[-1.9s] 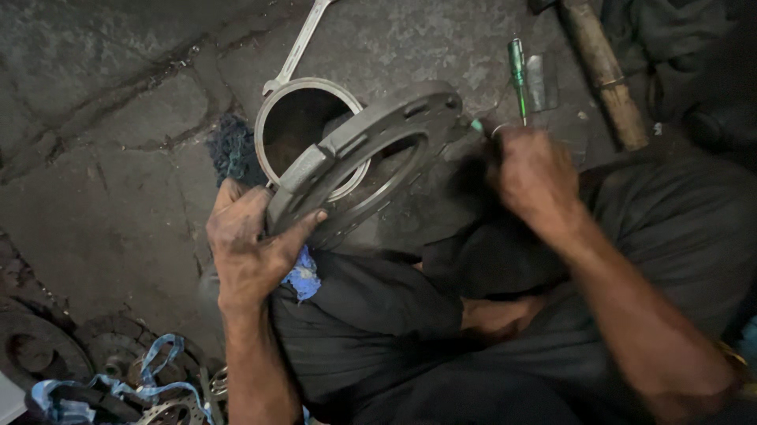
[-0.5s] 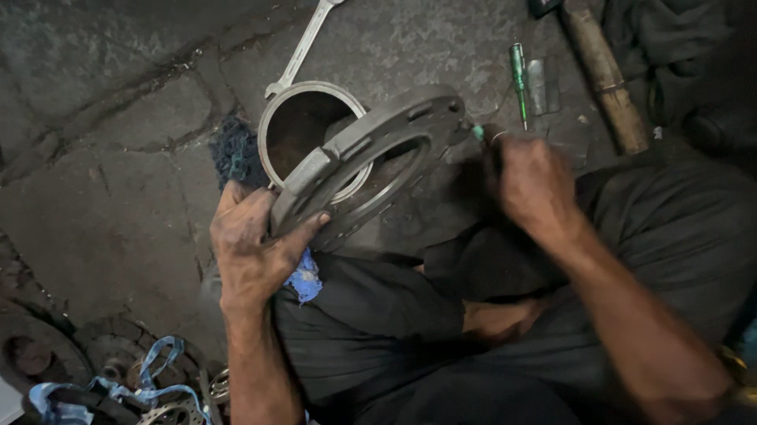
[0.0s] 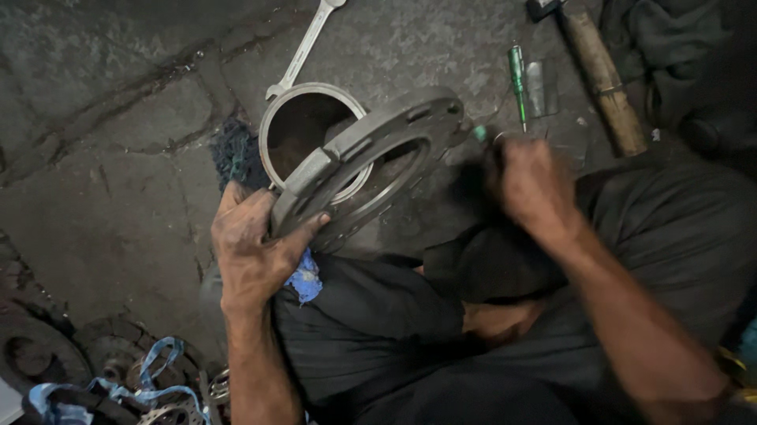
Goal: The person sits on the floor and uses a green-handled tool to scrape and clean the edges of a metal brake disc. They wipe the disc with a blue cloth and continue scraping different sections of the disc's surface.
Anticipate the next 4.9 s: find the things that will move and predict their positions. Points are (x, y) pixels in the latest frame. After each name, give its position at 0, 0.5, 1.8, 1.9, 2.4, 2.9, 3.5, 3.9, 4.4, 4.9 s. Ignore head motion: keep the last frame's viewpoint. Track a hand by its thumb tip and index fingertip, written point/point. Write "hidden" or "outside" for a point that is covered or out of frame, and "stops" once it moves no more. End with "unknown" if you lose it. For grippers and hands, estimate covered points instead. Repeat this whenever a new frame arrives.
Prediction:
right hand: (489, 154)/(499, 153) (496, 167)/(500, 148) (494, 161)/(497, 145) (496, 160)/(484, 120) (496, 166)/(494, 138) (491, 148)/(493, 135) (510, 151)/(493, 128) (502, 152)/(497, 133) (509, 159)/(499, 140) (500, 156)/(491, 127)

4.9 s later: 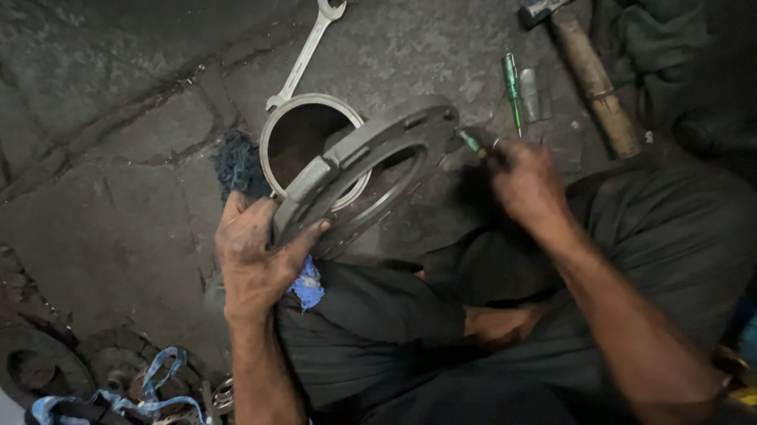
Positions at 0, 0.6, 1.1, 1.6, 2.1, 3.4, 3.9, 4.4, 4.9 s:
large grey metal ring disc: (367, 178) (367, 176) (365, 184) (360, 190) stops
green-handled scraping tool: (472, 143) (473, 139) (452, 148) (435, 173) (437, 170) (431, 182) (432, 182) (424, 186) (436, 171)
left hand: (327, 224)/(292, 216) (326, 224)/(294, 213) (324, 222)/(297, 196) (321, 223)/(293, 203) (326, 224)/(293, 216) (328, 221)/(294, 204) stops
right hand: (492, 161)/(483, 133) (479, 152)/(480, 121) (460, 167)/(464, 154) (451, 197)/(453, 176) (455, 190)/(453, 161) (437, 194)/(448, 188) (442, 191)/(448, 184) (434, 196)/(439, 185) (435, 191)/(442, 178)

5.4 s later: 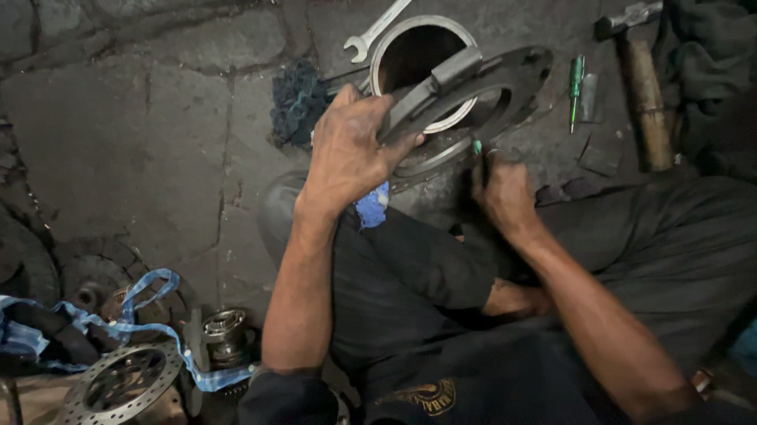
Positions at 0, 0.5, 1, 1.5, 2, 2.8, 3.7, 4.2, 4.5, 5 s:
green-handled scraping tool: (477, 150) (471, 156) (460, 166) (458, 167) (448, 170) (442, 176) (439, 174) (434, 176) (429, 179) (429, 179)
left hand: (419, 144)/(393, 115) (418, 143)/(394, 120) (424, 140)/(401, 108) (423, 140)/(400, 108) (419, 141)/(400, 104) (425, 137)/(403, 102) (419, 142)/(394, 113) (419, 143)/(397, 112) (420, 141)/(397, 114) (421, 141)/(400, 108)
right hand: (472, 174)/(482, 175) (468, 173)/(476, 173) (461, 179)/(469, 180) (458, 177)/(466, 178) (453, 174)/(460, 178) (445, 178)/(452, 183) (436, 183)/(440, 191) (437, 185)/(441, 187) (435, 186)/(447, 194) (438, 186)/(445, 193)

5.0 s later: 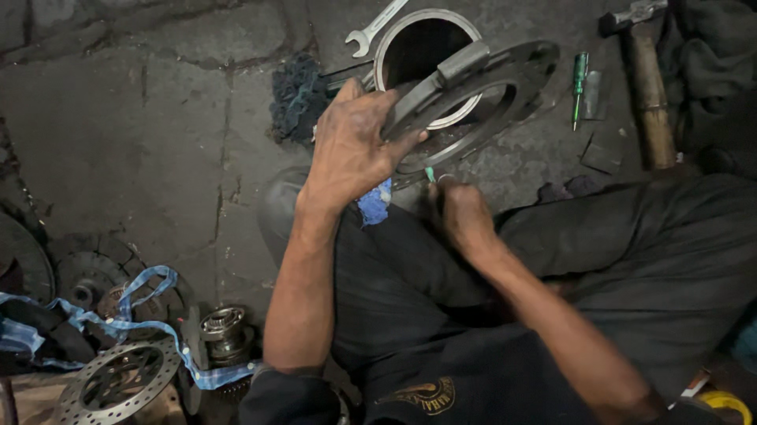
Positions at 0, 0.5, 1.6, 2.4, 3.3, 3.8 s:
green-handled scraping tool: (431, 176) (432, 173) (451, 175) (446, 178) (461, 165) (468, 163)
right hand: (440, 183)/(447, 190) (441, 183)/(446, 187) (444, 189)/(451, 194) (446, 189)/(456, 190) (458, 187)/(466, 185) (464, 183)/(471, 176)

